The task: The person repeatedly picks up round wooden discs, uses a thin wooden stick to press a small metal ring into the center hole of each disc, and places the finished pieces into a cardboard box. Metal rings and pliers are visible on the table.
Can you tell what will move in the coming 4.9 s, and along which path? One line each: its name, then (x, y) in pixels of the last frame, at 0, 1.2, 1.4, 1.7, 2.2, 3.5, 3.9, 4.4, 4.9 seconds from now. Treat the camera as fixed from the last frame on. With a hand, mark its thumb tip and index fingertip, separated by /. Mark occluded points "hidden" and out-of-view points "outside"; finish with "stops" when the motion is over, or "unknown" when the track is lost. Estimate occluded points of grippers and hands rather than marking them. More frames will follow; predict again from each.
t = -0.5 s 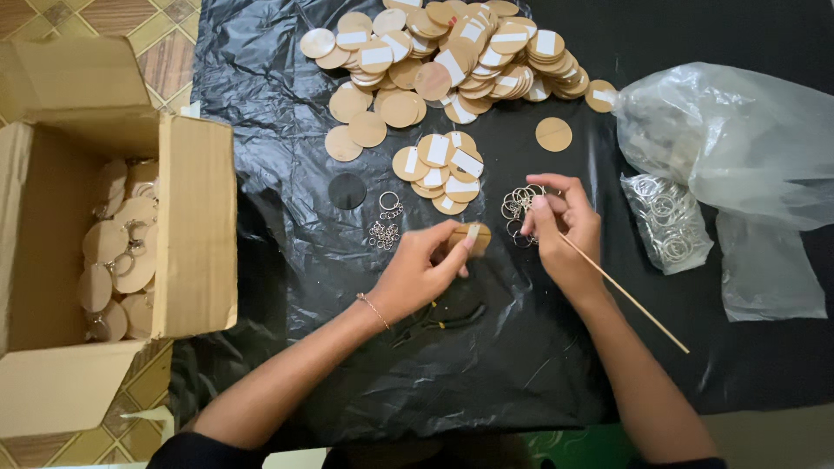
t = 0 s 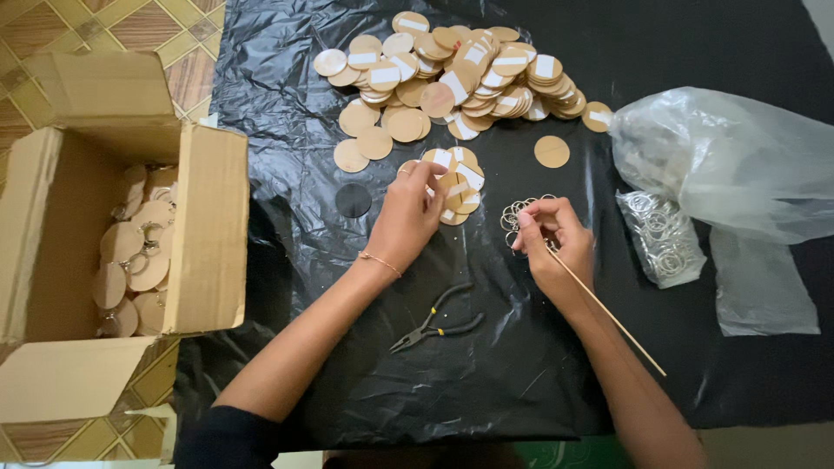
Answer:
thin wooden stick: (598, 304) (568, 294) (567, 299) (594, 258) (578, 286) (577, 267) (553, 279) (532, 302) (430, 300)
round wooden disc with white label: (374, 143) (353, 138) (379, 150) (445, 216) (470, 240) (464, 241) (466, 246) (468, 252) (467, 256)
left hand: (440, 192)/(443, 174) (340, 128)/(344, 133) (356, 143)/(368, 142) (439, 216)/(440, 204) (472, 249)/(471, 236) (468, 248)/(470, 242) (470, 254)/(473, 245) stops
right hand: (522, 214)/(523, 215) (506, 229)/(500, 222) (503, 230)/(499, 218) (507, 228)/(486, 223) (500, 233)/(483, 223) (487, 230)/(477, 235) (480, 237)/(469, 239) (478, 244)/(469, 246) (486, 264)/(483, 234)

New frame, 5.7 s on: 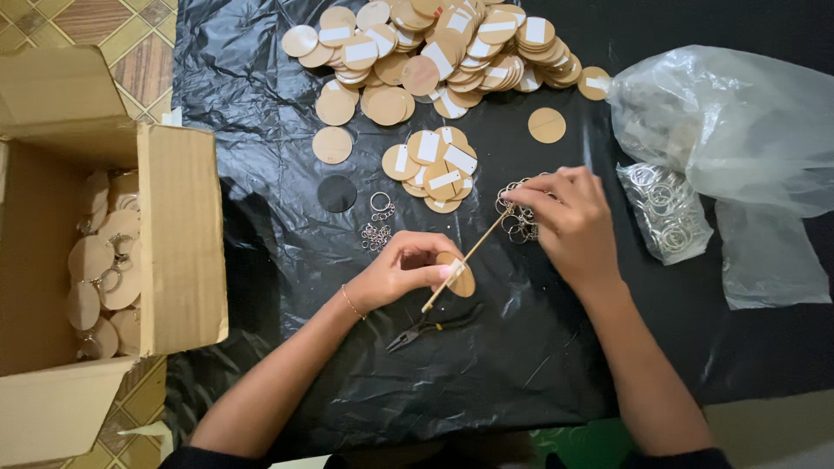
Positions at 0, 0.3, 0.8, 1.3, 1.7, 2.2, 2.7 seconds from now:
thin wooden stick: (470, 253) (476, 240) (493, 229) (553, 240) (612, 251) (551, 181) hidden
round wooden disc with white label: (455, 274) (448, 273) (444, 275) (447, 277) (452, 270) (478, 260) (449, 142)
left hand: (455, 272)/(461, 267) (445, 273)/(455, 268) (443, 273)/(452, 272) (447, 274)/(455, 273) (454, 266)/(458, 267) (474, 267)/(484, 238) (453, 154)/(456, 134)
right hand: (528, 194)/(512, 198) (538, 188)/(524, 193) (546, 182)/(556, 185) (568, 170)/(558, 165) (543, 185)/(530, 183) (533, 186)/(527, 185) (593, 166)/(583, 167)

